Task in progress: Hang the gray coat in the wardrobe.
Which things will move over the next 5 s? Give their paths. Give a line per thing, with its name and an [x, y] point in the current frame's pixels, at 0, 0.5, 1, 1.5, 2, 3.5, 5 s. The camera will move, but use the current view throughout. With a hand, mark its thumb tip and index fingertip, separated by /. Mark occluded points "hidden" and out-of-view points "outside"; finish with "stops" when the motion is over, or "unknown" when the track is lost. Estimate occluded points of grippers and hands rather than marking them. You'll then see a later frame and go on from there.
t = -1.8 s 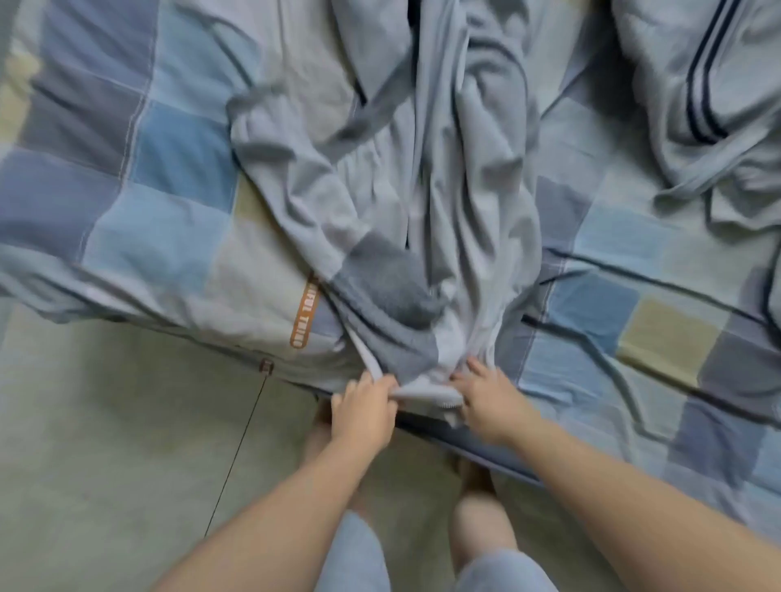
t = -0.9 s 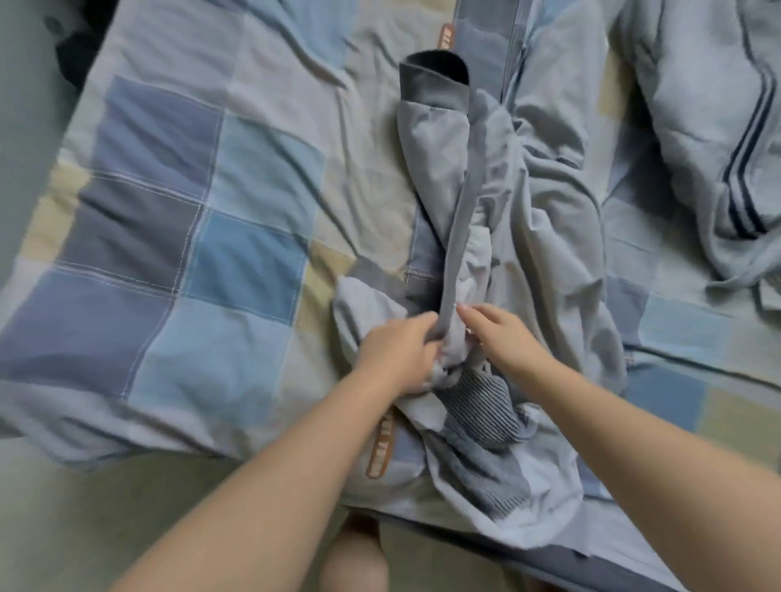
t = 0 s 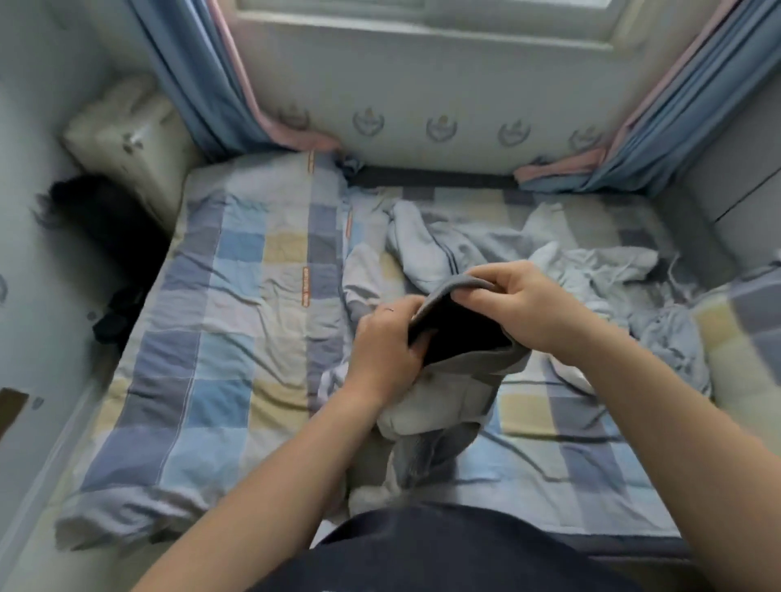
gray coat with dark ribbed collar: [433, 385] [555, 377] [548, 393] [542, 389] [544, 390] [517, 410] [537, 408]
left hand: [429, 330]/[429, 307] [547, 185]/[545, 219] [547, 270]/[550, 264] [553, 309]/[568, 314] [566, 257]/[576, 250] [515, 301]/[549, 313] [525, 311]/[536, 319]
right hand: [454, 291]/[452, 306] [623, 327]/[616, 329] [656, 317]/[642, 316] [644, 268]/[632, 256] [548, 368]/[549, 369] [540, 406]/[542, 387] [629, 349]/[629, 334]

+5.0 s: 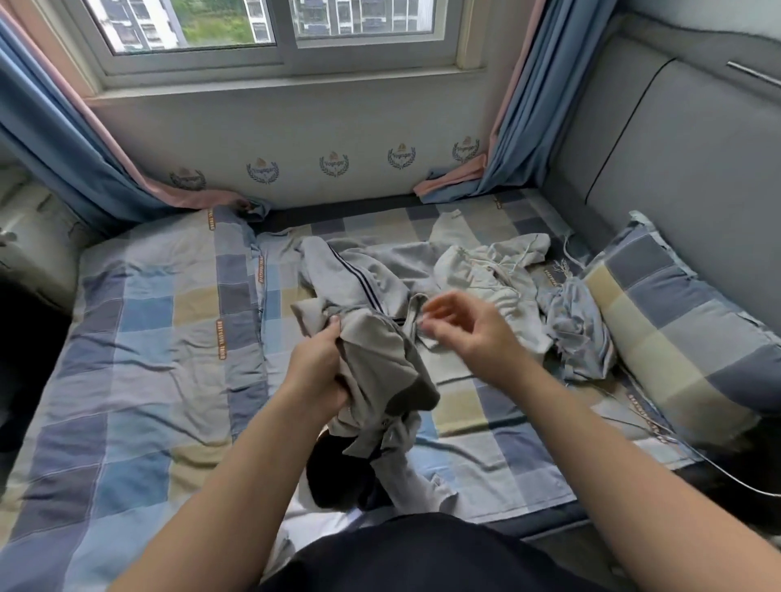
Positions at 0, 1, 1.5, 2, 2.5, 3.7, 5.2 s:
gray coat with dark ribbed collar: [372, 403] [416, 442] [418, 452] [396, 460] [326, 533] hidden hidden
left hand: [342, 316]/[361, 321] [392, 379]/[385, 353] [378, 377]/[384, 385] [362, 374]/[367, 367] [339, 351]/[359, 377] unknown
right hand: [423, 330]/[423, 316] [411, 376]/[424, 377] [445, 335]/[453, 351] [465, 349]/[480, 349] [494, 476]/[473, 456] unknown

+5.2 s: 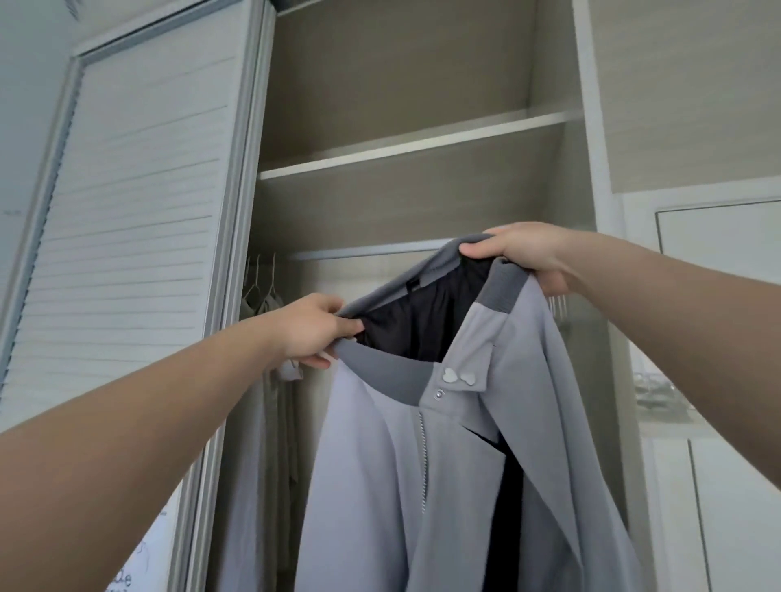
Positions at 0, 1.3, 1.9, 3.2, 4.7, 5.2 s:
gray coat with dark ribbed collar: [451, 439] [388, 389] [399, 396] hidden hidden hidden
left hand: [364, 324]/[359, 332] [389, 294]/[392, 298] [391, 300]/[398, 302] outside unknown
right hand: [458, 257]/[456, 262] [468, 271]/[491, 264] [496, 271]/[507, 272] unknown

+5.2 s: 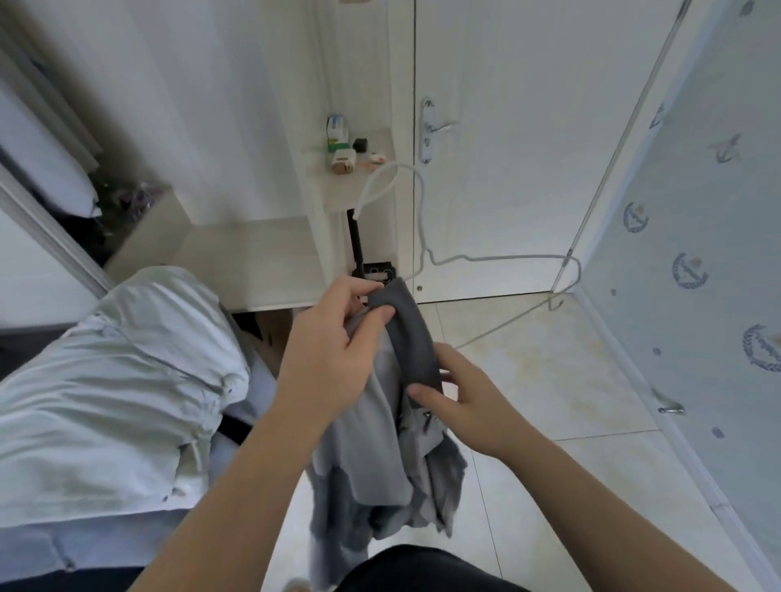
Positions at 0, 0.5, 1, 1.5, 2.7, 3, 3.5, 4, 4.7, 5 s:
gray coat with dark ribbed collar: [384, 433] [365, 447] [361, 452] [368, 440] [408, 442] [413, 441] [416, 453] [416, 443] [365, 419] [356, 411]
white wire hanger: [427, 287] [381, 308] [356, 350] [341, 344] [409, 335] [403, 335] [394, 350] [408, 337] [336, 310] [349, 291]
left hand: [380, 305]/[381, 294] [345, 332]/[343, 328] [308, 375]/[308, 368] [297, 374]/[317, 369] [402, 369]/[371, 312] [375, 353]/[332, 333] [338, 319]/[353, 315] [353, 340]/[357, 335] [273, 323]/[284, 308] [284, 306]/[304, 297]
right hand: [413, 385]/[402, 352] [391, 450]/[386, 450] [450, 391]/[456, 391] [475, 360]/[488, 354] [395, 320]/[410, 343] [407, 317]/[421, 343] [397, 343]/[402, 370] [407, 325]/[415, 343] [500, 313]/[498, 326] [444, 345]/[444, 290]

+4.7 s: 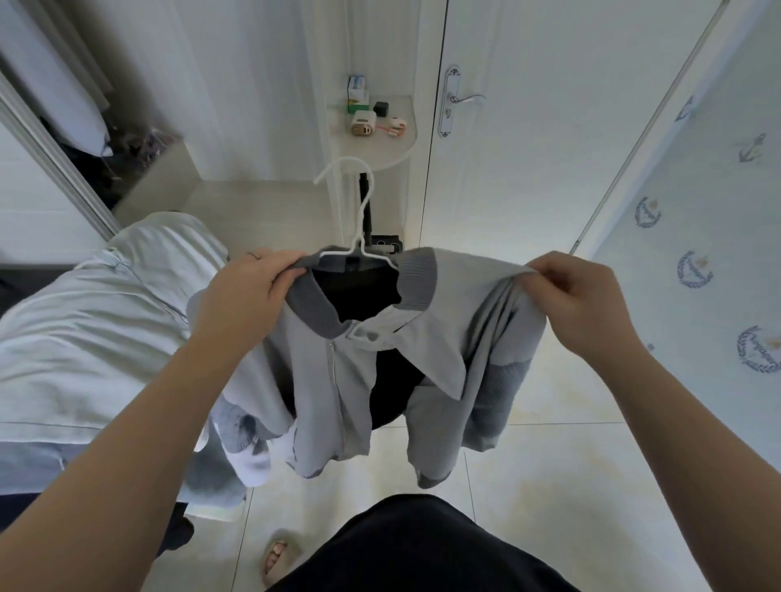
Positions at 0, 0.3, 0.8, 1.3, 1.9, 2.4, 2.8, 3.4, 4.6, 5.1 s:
gray coat with dark ribbed collar: [378, 366] [374, 354] [417, 375] [411, 380] [401, 350] [362, 268] [265, 80] outside outside outside
white wire hanger: [359, 258] [375, 237] [395, 224] [410, 245] [401, 200] [326, 101] outside outside outside outside
left hand: [293, 267]/[304, 255] [310, 246]/[329, 239] [346, 282]/[328, 262] [333, 211]/[343, 217] [287, 175]/[283, 222] [248, 81]/[225, 131] outside outside outside outside
right hand: [522, 273]/[519, 285] [466, 296]/[471, 244] [426, 243]/[431, 271] [449, 265]/[438, 288] [491, 217]/[490, 260] [438, 142]/[442, 173] outside outside outside outside

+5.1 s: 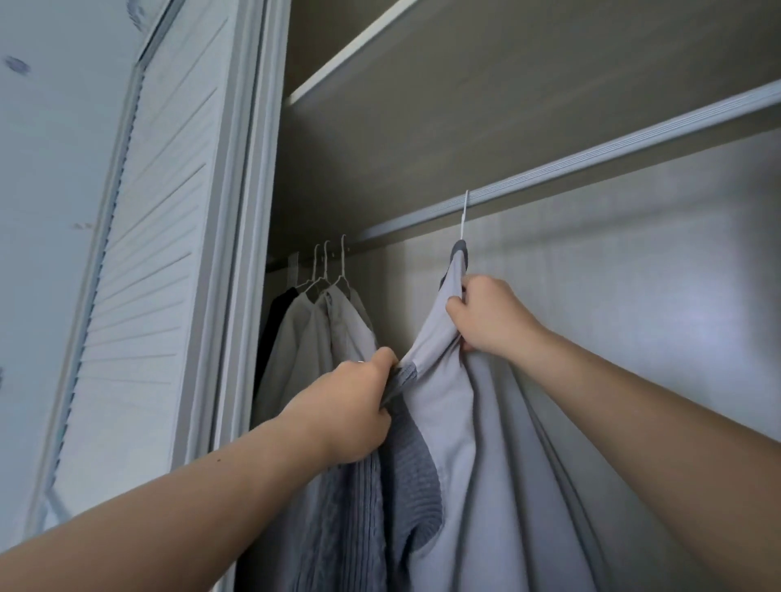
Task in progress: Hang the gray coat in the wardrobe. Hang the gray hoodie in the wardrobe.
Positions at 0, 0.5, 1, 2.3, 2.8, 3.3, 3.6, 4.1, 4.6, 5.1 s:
gray coat with dark ribbed collar: [445, 458] [354, 451] [327, 450] hidden hidden hidden hidden hidden hidden hidden
white wire hanger: [461, 238] [373, 262] [347, 277] hidden hidden hidden hidden hidden hidden hidden
left hand: [376, 406]/[388, 382] [322, 411]/[327, 401] [310, 424]/[314, 400] unknown
right hand: [459, 297]/[465, 311] [373, 316]/[376, 317] [338, 329]/[343, 329] unknown

